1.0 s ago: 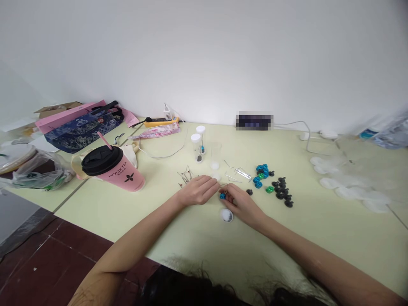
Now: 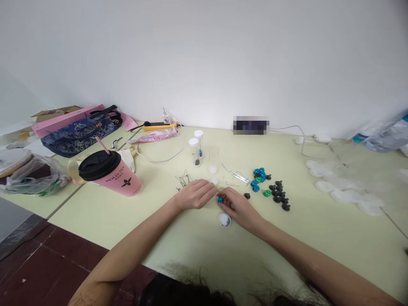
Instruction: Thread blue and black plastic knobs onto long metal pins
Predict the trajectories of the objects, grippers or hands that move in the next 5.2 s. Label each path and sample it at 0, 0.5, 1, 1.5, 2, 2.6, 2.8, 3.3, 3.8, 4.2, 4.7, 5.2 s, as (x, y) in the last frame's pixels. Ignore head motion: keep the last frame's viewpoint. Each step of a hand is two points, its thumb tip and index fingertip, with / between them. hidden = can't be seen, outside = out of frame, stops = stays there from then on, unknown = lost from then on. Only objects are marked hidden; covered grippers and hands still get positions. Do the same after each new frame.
silver hex key: hidden hidden hidden (235, 179) (242, 200) (253, 233) (250, 221) (252, 219) (254, 217) (253, 220) (254, 217) (252, 217)
left hand: (212, 193)/(216, 192) (214, 195)/(215, 195) (203, 189)/(207, 177) (188, 164)/(188, 166) (184, 169)/(186, 173) (203, 179)/(201, 178) (226, 222)/(223, 208) (234, 239)/(224, 226) (183, 165)/(180, 167) (193, 181)/(190, 182) (209, 202)/(198, 207) (228, 232)/(220, 218)
right hand: (221, 202)/(217, 199) (220, 203)/(217, 198) (241, 184)/(236, 188) (249, 187)/(241, 192) unknown

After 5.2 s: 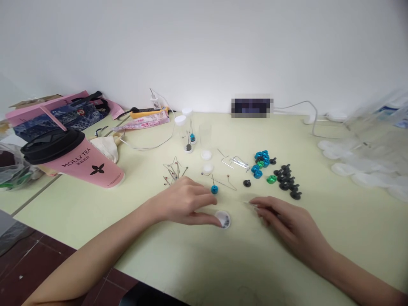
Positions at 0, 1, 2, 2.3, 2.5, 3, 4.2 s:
silver hex key: (252, 207) (237, 221) (235, 222) (237, 222) (238, 224) (243, 223) (229, 191)
left hand: (221, 227)/(212, 209) (229, 229)/(239, 219) (230, 232)/(239, 220) (235, 235)/(240, 221) (233, 234)/(238, 218) (207, 190)/(211, 181) (221, 193)/(225, 187)
right hand: (262, 208)/(252, 205) (251, 227)/(245, 230) (248, 226)/(244, 230) (246, 220)/(246, 227) (246, 219)/(250, 228) (249, 221)/(254, 228) (237, 195)/(238, 199)

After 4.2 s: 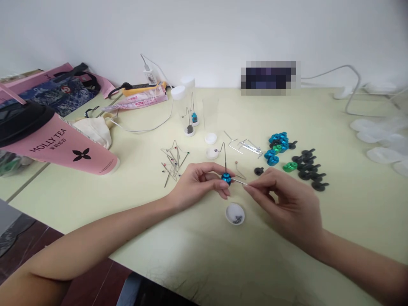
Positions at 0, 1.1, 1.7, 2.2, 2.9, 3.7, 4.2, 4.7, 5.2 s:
blue knob with bent metal pin: (226, 178) (226, 184) (222, 181) (221, 179) (219, 178) (217, 174) (219, 180) (221, 180) (227, 174)
left hand: (230, 184)/(235, 177) (231, 191)/(233, 185) (230, 185)/(232, 186) (231, 186)/(230, 188) (230, 183)/(226, 186) (228, 180)/(226, 181) (231, 186)/(231, 186) (234, 182)/(231, 186) (239, 178)/(237, 180)
right hand: (250, 187)/(251, 193) (249, 193)/(250, 202) (244, 190)/(240, 186) (254, 189)/(243, 187) (254, 182)/(243, 184) (250, 186)/(240, 179) (254, 183)/(244, 179) (257, 184)/(242, 186) (257, 179)/(247, 183)

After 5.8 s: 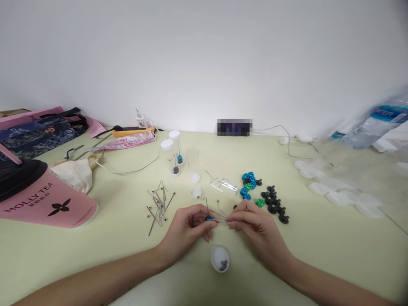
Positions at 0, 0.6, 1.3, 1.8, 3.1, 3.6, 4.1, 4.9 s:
right hand: (234, 220)/(226, 225) (234, 221)/(226, 226) (229, 223)/(224, 228) (231, 225)/(220, 219) (235, 225)/(223, 225) (232, 227)/(223, 226) (230, 232)/(220, 221) (234, 230)/(219, 222)

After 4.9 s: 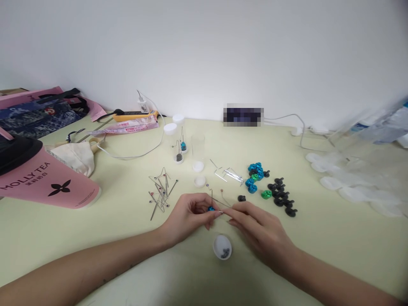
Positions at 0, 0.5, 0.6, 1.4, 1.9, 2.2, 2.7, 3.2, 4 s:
blue knob with bent metal pin: (211, 208) (211, 209) (212, 209) (213, 211) (211, 209) (213, 210) (216, 212) (210, 198) (208, 195)
silver hex key: (224, 213) (224, 213) (224, 215) (227, 217) (225, 213) (225, 213) (227, 214) (223, 216) (219, 200)
left hand: (222, 212)/(221, 214) (222, 215)/(220, 215) (222, 216)/(221, 215) (222, 215)/(222, 216) (222, 215)/(220, 214) (222, 218)/(221, 214) (223, 221)/(222, 213) (213, 201)/(218, 194) (208, 193)/(215, 190)
right hand: (239, 219)/(224, 211) (241, 224)/(225, 216) (240, 221)/(224, 215) (241, 220)/(224, 209) (244, 225)/(229, 216) (242, 220)/(230, 215) (239, 219)/(227, 215) (234, 221)/(229, 221) (232, 218)/(221, 205)

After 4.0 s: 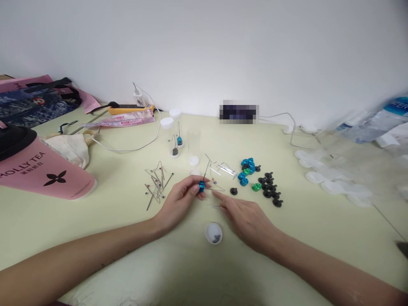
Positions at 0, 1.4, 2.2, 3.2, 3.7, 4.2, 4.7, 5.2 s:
blue knob with bent metal pin: (202, 186) (203, 198) stops
silver hex key: (213, 191) (218, 212) (214, 208) (214, 207) (214, 208) (214, 208) (216, 207) (213, 204)
left hand: (202, 184)/(209, 181) (206, 208)/(204, 194) (196, 198)/(184, 200) (195, 195)/(186, 198) (153, 179)/(161, 179) (147, 164)/(150, 164) (149, 163)/(151, 168) (157, 160)/(164, 163)
right hand: (224, 207)/(215, 195) (228, 212)/(223, 216) (223, 211)/(223, 213) (222, 209)/(229, 216) (221, 211)/(226, 215) stops

